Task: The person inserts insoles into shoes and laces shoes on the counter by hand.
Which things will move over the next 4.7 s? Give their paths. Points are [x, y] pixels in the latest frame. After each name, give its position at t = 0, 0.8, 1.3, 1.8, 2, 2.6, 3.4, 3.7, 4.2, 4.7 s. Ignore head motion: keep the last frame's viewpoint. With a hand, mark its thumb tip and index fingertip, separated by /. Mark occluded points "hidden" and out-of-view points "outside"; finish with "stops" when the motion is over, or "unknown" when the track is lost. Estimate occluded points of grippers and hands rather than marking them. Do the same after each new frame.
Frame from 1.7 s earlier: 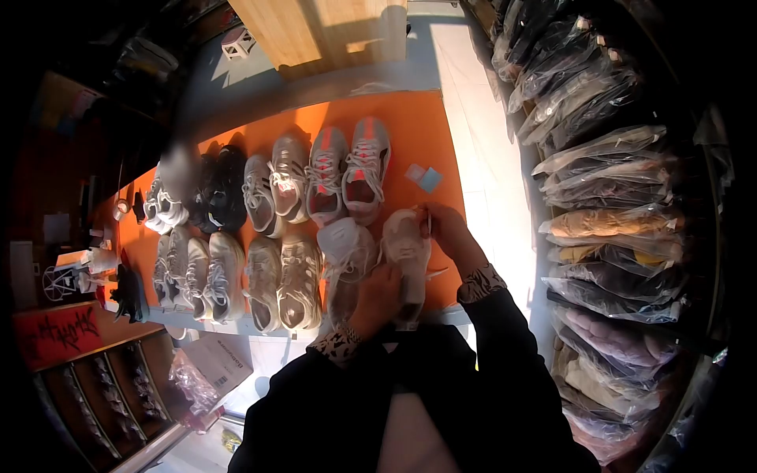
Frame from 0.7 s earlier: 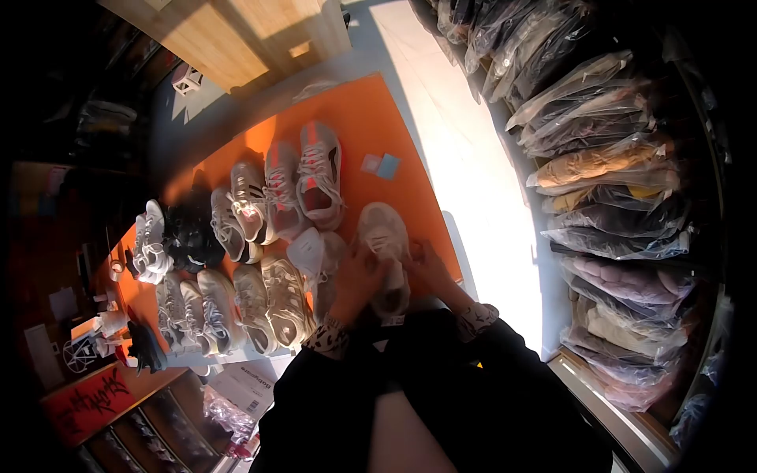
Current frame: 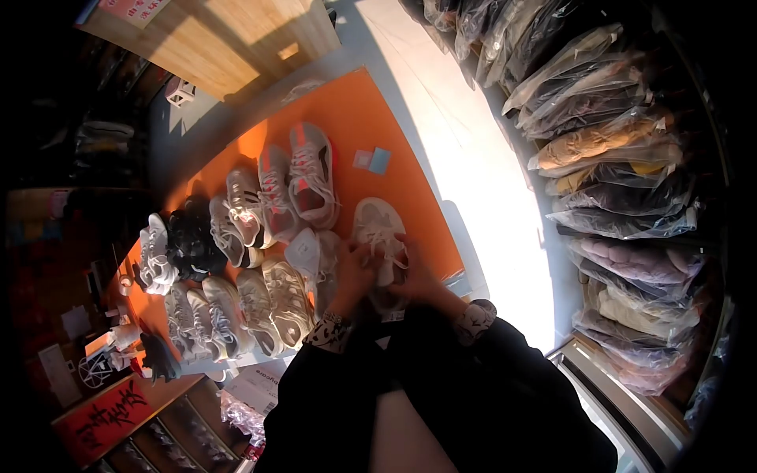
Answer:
white shoelace: [382, 241] [378, 291] [383, 305] [390, 246] [387, 248] [388, 258] [382, 244] [385, 246] [385, 261] [290, 294]
left hand: [380, 259]/[374, 253] [376, 263]/[371, 250] [380, 266]/[367, 253] [378, 270]/[371, 271] [378, 286]/[375, 287] [394, 276]/[387, 280] [393, 277]/[384, 280] [391, 277]/[385, 281] [383, 298]/[384, 301] [191, 332]/[218, 353]
right hand: [391, 281]/[397, 236] [391, 382]/[365, 373] [471, 410]/[447, 400] [395, 267]/[403, 262] [392, 265]/[398, 260] [380, 341]/[379, 340] [397, 254]/[393, 250] [401, 255]/[400, 251] [397, 265]/[402, 255] [368, 289]/[371, 277]

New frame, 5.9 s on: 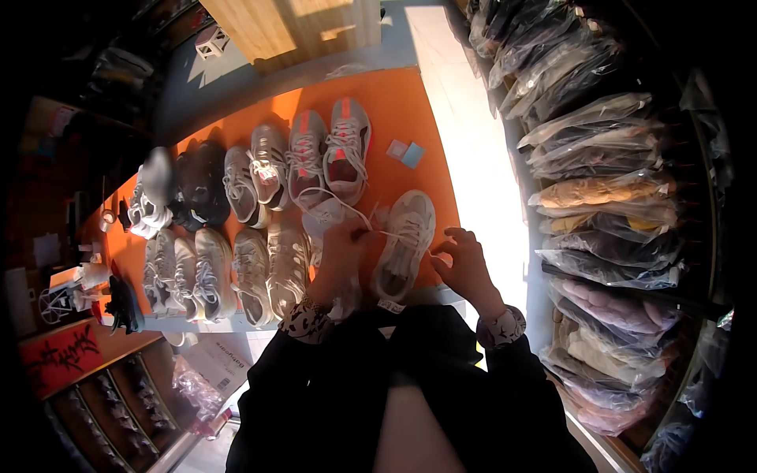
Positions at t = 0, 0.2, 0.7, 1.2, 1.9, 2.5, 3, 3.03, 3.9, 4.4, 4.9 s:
white sneaker: [403, 246] [403, 246] [405, 242] [410, 242] [409, 245] [411, 242] [405, 243] [406, 243] [426, 242] [421, 244] [417, 244]
white shoelace: [387, 233] [396, 234] [396, 232] [398, 228] [469, 270] [410, 241] [398, 249] [399, 248] [420, 243] [503, 221] [418, 236]
left hand: [371, 235]/[372, 231] [385, 239]/[383, 234] [389, 240]/[385, 238] [395, 249]/[391, 242] [386, 248]/[376, 243] [390, 244]/[387, 242] [386, 258]/[377, 247] [386, 258]/[378, 246] [361, 242]/[349, 245] [418, 254]/[411, 247] [418, 257]/[412, 250]
right hand: [438, 258]/[438, 253] [404, 255]/[406, 250] [398, 250]/[401, 242] [397, 249]/[398, 245] [649, 331]/[648, 318] [419, 264]/[423, 254] [411, 265]/[413, 258] [412, 266]/[414, 259] [475, 254]/[468, 268] [639, 233]/[628, 230] [424, 244]/[422, 246]

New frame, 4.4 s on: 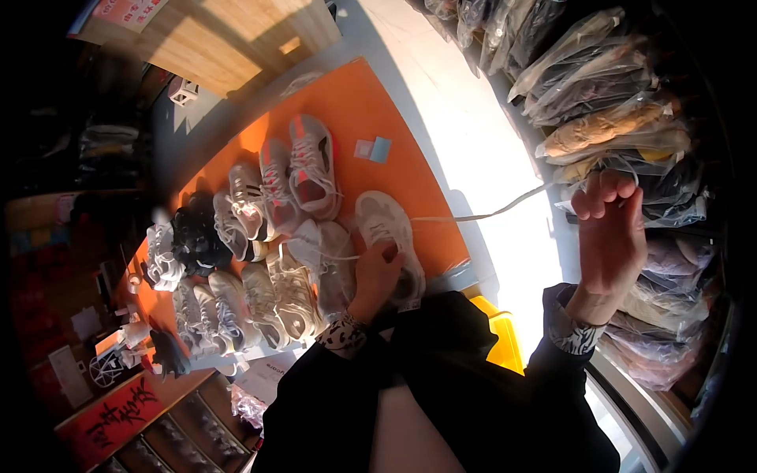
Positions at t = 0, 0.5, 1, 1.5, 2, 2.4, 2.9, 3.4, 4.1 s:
white sneaker: [392, 248] [392, 248] [390, 247] [385, 247] [387, 249] [384, 249] [378, 252] [382, 250] [375, 252]
white shoelace: [444, 219] [401, 234] [401, 234] [390, 236] [336, 269] [332, 272] [384, 243] [386, 242] [366, 258]
left hand: [401, 255]/[394, 247] [404, 256]/[398, 250] [401, 255]/[399, 249] [397, 251]/[395, 248] [165, 338]/[160, 330] [174, 324]/[178, 318] [375, 261]/[373, 250] [384, 260]/[381, 258] [333, 266]/[331, 265]
right hand: [636, 191]/[618, 192] [408, 241]/[409, 243] [405, 242]/[410, 245] [404, 261]/[402, 248] [412, 252]/[418, 253] [407, 255]/[414, 248] [402, 247]/[402, 242] [402, 252]/[404, 247] [384, 247]/[387, 242]

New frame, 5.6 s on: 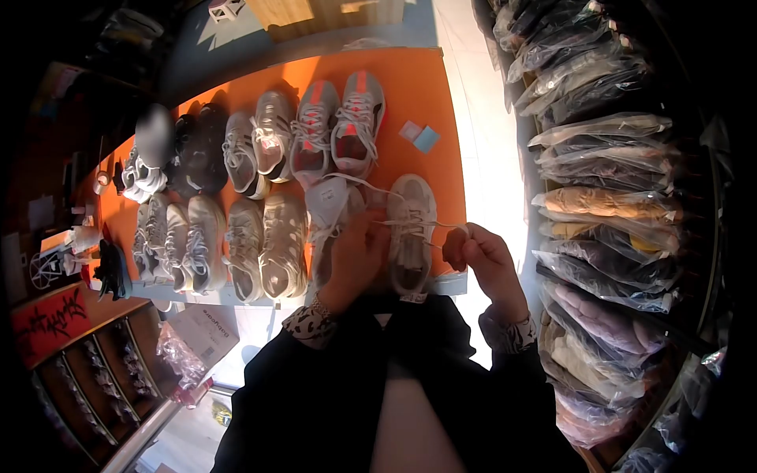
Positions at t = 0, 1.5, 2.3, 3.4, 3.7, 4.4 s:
white sneaker: [412, 234] [415, 231] [412, 230] [400, 232] stops
white shoelace: [412, 223] [413, 222] [412, 221] [378, 242] [392, 231] [392, 228]
left hand: [385, 233]/[383, 226] [402, 260]/[402, 250] [402, 257]/[397, 239] [206, 228]/[218, 227] [377, 248]/[378, 241] [381, 242]/[382, 248]
right hand: [462, 240]/[456, 255] [431, 248]/[431, 244] [419, 261]/[417, 242] [415, 263]/[415, 258] [408, 263]/[411, 253] [411, 263]/[406, 241]

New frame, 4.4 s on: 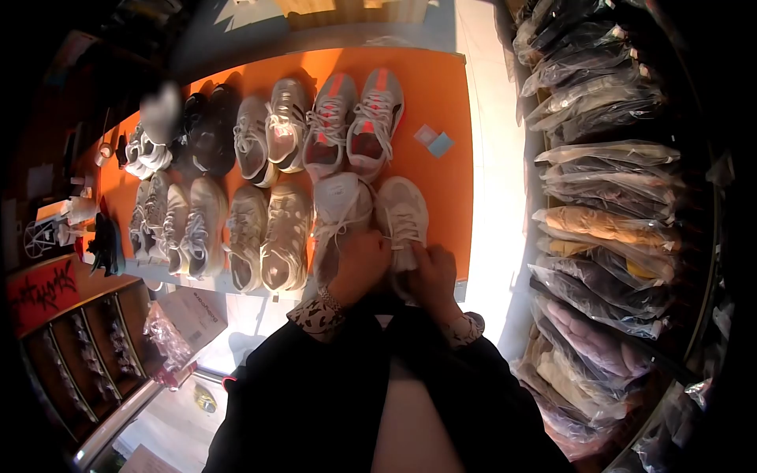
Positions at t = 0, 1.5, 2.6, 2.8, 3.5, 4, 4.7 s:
white shoelace: [401, 231] [403, 226] [403, 232] [401, 234] [427, 300] [429, 285] [429, 241]
left hand: [388, 244]/[388, 250] [384, 257]/[381, 254] [385, 254]/[383, 254] [393, 263]/[394, 254] [382, 257]/[382, 249] [392, 250]/[388, 240] [219, 157]/[252, 178]
right hand: [416, 267]/[414, 245] [400, 257]/[402, 253] [398, 259]/[402, 255] [400, 259]/[402, 255] [511, 431]/[505, 431] [429, 419]/[419, 413] [412, 274]/[419, 260]

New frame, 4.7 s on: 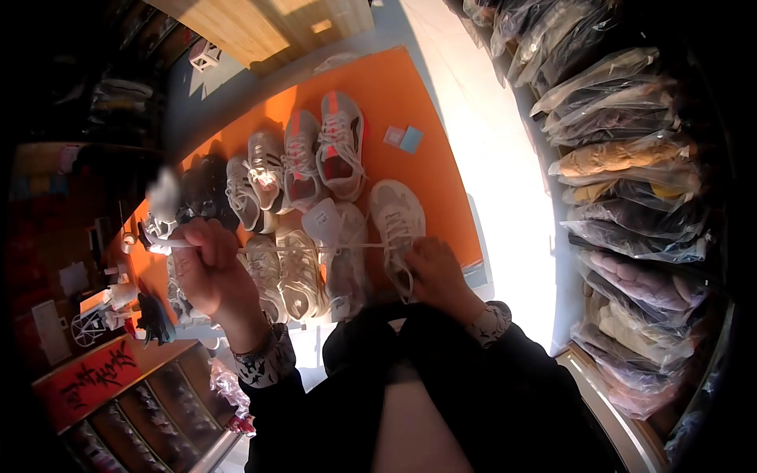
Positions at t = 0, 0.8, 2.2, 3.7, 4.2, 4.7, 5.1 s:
white shoelace: [370, 245] [389, 239] [389, 234] [410, 232] [411, 234] [411, 237] [416, 239]
left hand: [179, 236]/[204, 243] [386, 250]/[382, 248] [398, 267]/[395, 248] [411, 255]/[409, 253] stops
right hand: [409, 273]/[410, 259] [407, 268]/[408, 261] [408, 250]/[408, 245] [434, 254]/[433, 247] [435, 259]/[430, 252] [429, 254]/[427, 248] [424, 261]/[426, 250]

